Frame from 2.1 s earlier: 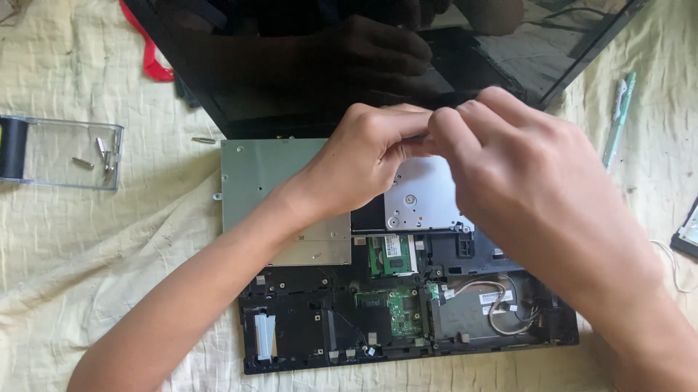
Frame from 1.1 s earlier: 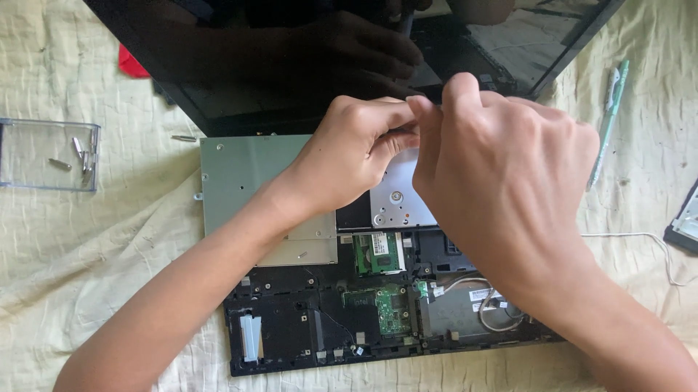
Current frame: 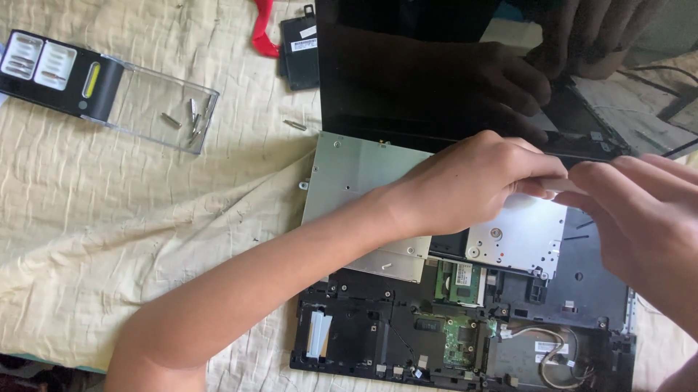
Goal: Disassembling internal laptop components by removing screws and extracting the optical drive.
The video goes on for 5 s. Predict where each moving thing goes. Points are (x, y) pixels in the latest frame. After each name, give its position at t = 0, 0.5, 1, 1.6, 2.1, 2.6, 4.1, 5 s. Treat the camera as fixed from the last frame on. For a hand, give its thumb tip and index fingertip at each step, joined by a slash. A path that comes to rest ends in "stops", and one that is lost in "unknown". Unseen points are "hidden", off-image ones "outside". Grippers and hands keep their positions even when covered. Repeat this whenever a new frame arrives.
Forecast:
white precision screwdriver: (567, 186) (569, 167) (584, 166) (600, 161) (572, 183) (576, 170) outside outside
left hand: (513, 182)/(560, 191) (525, 178)/(566, 187) (534, 181)/(575, 182) (570, 195)/(593, 154) (285, 234)/(308, 206) (252, 268)/(260, 252) (640, 299)/(638, 259) outside/(688, 144)
right hand: (557, 185)/(575, 193) (577, 172)/(598, 204) (550, 162)/(600, 213) (565, 161)/(610, 183) (561, 195)/(558, 171) (529, 178)/(559, 181) outside outside

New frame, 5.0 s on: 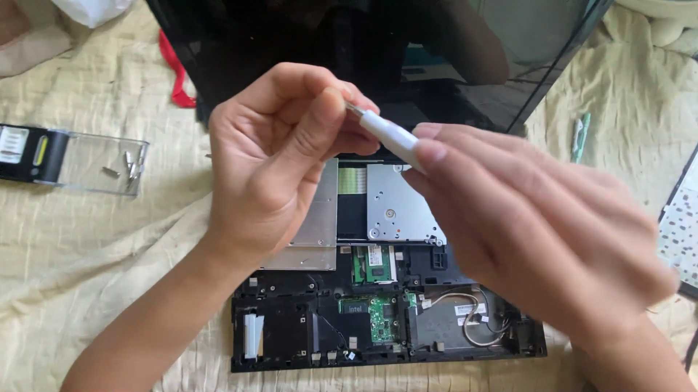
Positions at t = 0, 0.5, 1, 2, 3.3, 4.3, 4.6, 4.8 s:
white precision screwdriver: (401, 142) (431, 120) (415, 121) (503, 183) (479, 200) (470, 208) (473, 220) (471, 213)
left hand: (334, 104)/(347, 97) (350, 108)/(347, 102) (385, 162)/(360, 108) (460, 203)/(466, 186) (461, 215)/(457, 203) (465, 234)/(474, 215) (467, 222)/(463, 214) (460, 212)/(466, 213)
right hand: (413, 159)/(422, 147) (438, 113)/(435, 112) (444, 99)/(413, 121) (477, 179)/(489, 192) (454, 198)/(465, 206) (474, 208)/(492, 207) (461, 202)/(510, 252) (444, 223)/(483, 199)

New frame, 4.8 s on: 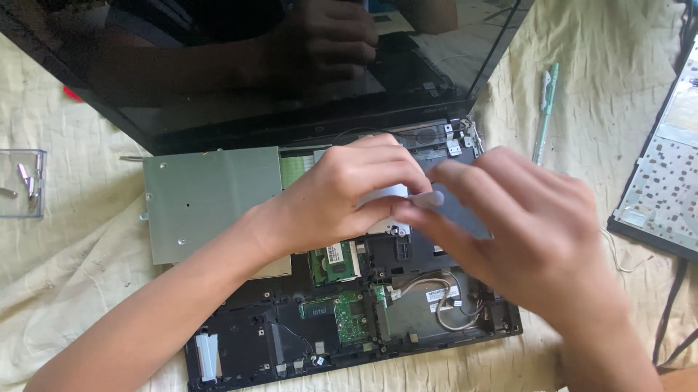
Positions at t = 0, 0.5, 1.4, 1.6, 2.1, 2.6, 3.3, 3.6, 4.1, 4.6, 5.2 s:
white precision screwdriver: (428, 199) (426, 196) (430, 194) (422, 189) (430, 198) (426, 198) (422, 201) (438, 219) (411, 204) (433, 210) (413, 205)
left hand: (416, 198)/(422, 199) (422, 203)/(420, 194) (431, 200)/(431, 194) (409, 196)/(420, 200) (430, 201)/(431, 185) (420, 204)/(432, 196) (418, 210)/(431, 193) (420, 208)/(413, 199) (405, 199)/(409, 208) (410, 219)/(428, 197) (409, 212)/(407, 213)
right hand: (398, 213)/(439, 182) (404, 182)/(461, 216) (404, 183)/(468, 219) (416, 196)/(435, 174) (412, 171)/(461, 214) (422, 196)/(460, 217) (417, 200)/(467, 225) (412, 187)/(460, 234) (434, 202)/(451, 221) (407, 185)/(456, 238) (416, 203)/(458, 230)

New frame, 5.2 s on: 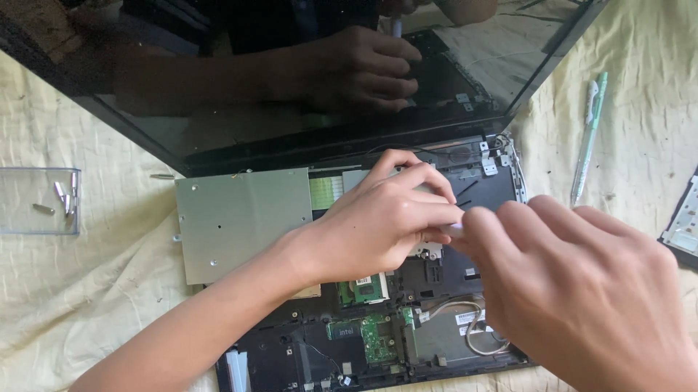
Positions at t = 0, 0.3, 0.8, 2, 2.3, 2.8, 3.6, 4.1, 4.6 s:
white precision screwdriver: (455, 229) (480, 235) (449, 226) (380, 260) (149, 346) (133, 335) (243, 273) (286, 294) (261, 302)
left hand: (449, 234)/(447, 235) (462, 244)/(466, 223) (451, 228)/(452, 237) (223, 211)/(196, 147) (69, 206)/(81, 191) (79, 212)/(106, 200) (162, 294)/(182, 258) (170, 302)/(190, 289) (183, 312)/(206, 296)
right hand: (458, 227)/(505, 257) (455, 211)/(515, 276) (515, 227)/(488, 235) (401, 287)/(371, 251) (150, 360)/(139, 348) (133, 350)/(127, 336) (266, 299)/(263, 309) (296, 302)/(313, 273) (269, 310)/(285, 279)

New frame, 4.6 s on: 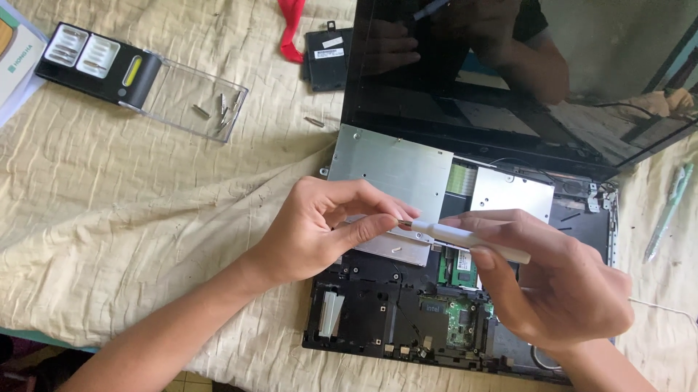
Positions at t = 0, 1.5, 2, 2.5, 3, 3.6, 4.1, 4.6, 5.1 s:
white precision screwdriver: (466, 238) (538, 257) (527, 237) (522, 236) (520, 241) hidden hidden hidden hidden
left hand: (393, 227)/(402, 224) (403, 245)/(417, 199) (417, 257)/(422, 232) (419, 256)/(423, 234) (432, 237)/(438, 221) (524, 243)/(517, 243) (528, 255)/(495, 250) (512, 251)/(516, 226) (516, 244)/(496, 247)
right hand: (479, 245)/(498, 224) (525, 260)/(539, 263) (512, 245)/(527, 239) (508, 248)/(519, 237) (470, 231)/(550, 264) (567, 276)/(552, 262) (544, 239)/(535, 264) (530, 235)/(524, 262) (523, 255)/(520, 280)

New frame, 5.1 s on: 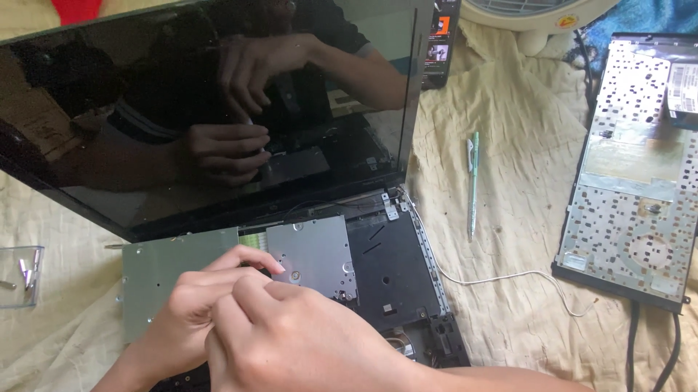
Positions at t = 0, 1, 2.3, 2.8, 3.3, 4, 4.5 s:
white precision screwdriver: hidden hidden hidden hidden hidden (253, 316) (218, 319)
left hand: (260, 307)/(267, 308) (242, 291)/(247, 315) (258, 306)/(254, 314) (259, 319)/(256, 309) (251, 299)/(239, 324) (259, 327)/(261, 315) (258, 318)/(261, 307)
right hand: (242, 325)/(260, 347) (271, 316)/(248, 308) (287, 312)/(263, 305) (266, 304)/(291, 320) (279, 307)/(278, 316) (258, 339)/(261, 318) (230, 344)/(230, 324)

